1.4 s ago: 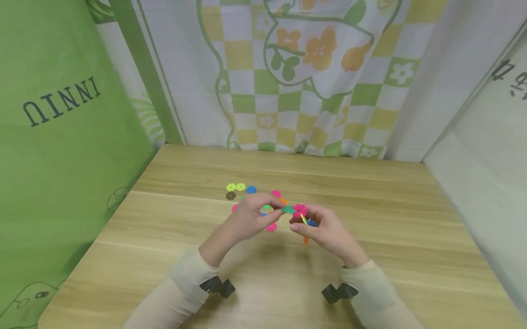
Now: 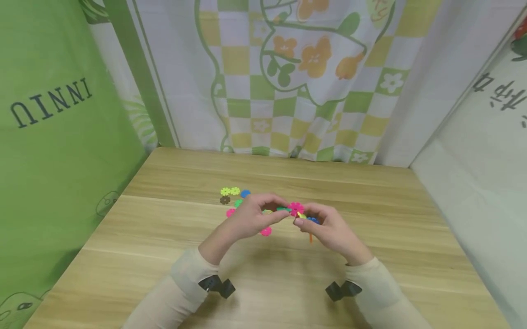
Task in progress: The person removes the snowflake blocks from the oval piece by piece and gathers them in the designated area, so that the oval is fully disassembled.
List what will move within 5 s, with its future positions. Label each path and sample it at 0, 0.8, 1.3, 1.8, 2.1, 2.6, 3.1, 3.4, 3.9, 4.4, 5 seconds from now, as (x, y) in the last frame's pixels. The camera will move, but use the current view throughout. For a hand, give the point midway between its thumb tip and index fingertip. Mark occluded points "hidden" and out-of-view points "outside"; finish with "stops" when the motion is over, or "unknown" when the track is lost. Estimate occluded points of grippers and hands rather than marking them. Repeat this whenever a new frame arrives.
dark green snowflake block: (283, 209) (288, 212) (255, 198) (231, 187) (216, 193) (213, 196) stops
pink snowflake block: (296, 209) (298, 212) (294, 212) (295, 210) (293, 212) (293, 214) (291, 215) (289, 217) (287, 220) (284, 224) (281, 223)
yellow snowflake block: (301, 216) (301, 217) (297, 217) (298, 216) (297, 218) (297, 220) (297, 221) (296, 222) (294, 225) stops
blue snowflake block: (312, 220) (311, 223) (310, 221) (310, 220) (309, 221) (308, 224) (308, 225) (305, 226) (305, 227) (303, 223) (301, 221)
left hand: (293, 212) (291, 213) (284, 213) (241, 186) (226, 190) (221, 193) (241, 188) (277, 204) (291, 225) stops
right hand: (297, 218) (295, 219) (293, 219) (293, 219) (292, 220) (293, 223) stops

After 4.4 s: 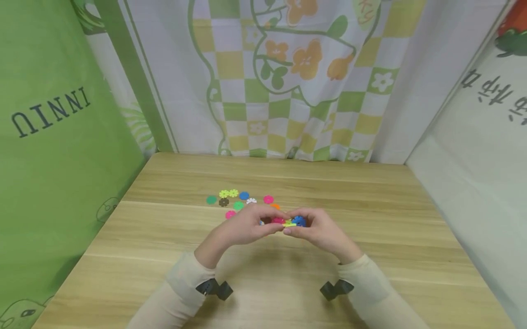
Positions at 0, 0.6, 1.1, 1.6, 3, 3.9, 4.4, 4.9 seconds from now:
pink snowflake block: (278, 221) (276, 221) (272, 225) (233, 204) hidden (206, 211) stops
yellow snowflake block: (289, 224) (286, 223) (286, 223) (286, 222) (283, 226) (280, 222) stops
blue snowflake block: (299, 221) (297, 219) (298, 221) (299, 220) (295, 223) (289, 222) (285, 220) (284, 221)
left hand: (289, 223) (285, 224) (279, 225) (243, 201) (233, 205) (279, 224) stops

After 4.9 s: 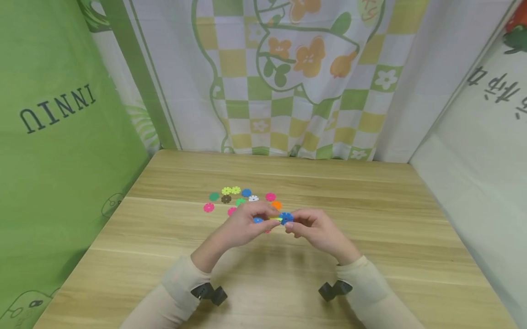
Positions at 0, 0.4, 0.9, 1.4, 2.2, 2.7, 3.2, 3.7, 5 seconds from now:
yellow snowflake block: (278, 218) (278, 217) (272, 219) (234, 202) (216, 213) stops
blue snowflake block: (286, 218) (286, 217) (281, 218) (285, 214) (284, 219) (283, 219) (281, 222) (278, 222) (231, 216)
left hand: (284, 223) (284, 219) (278, 220) (245, 203) (226, 208) (258, 210) (285, 221) (288, 225) (242, 211)

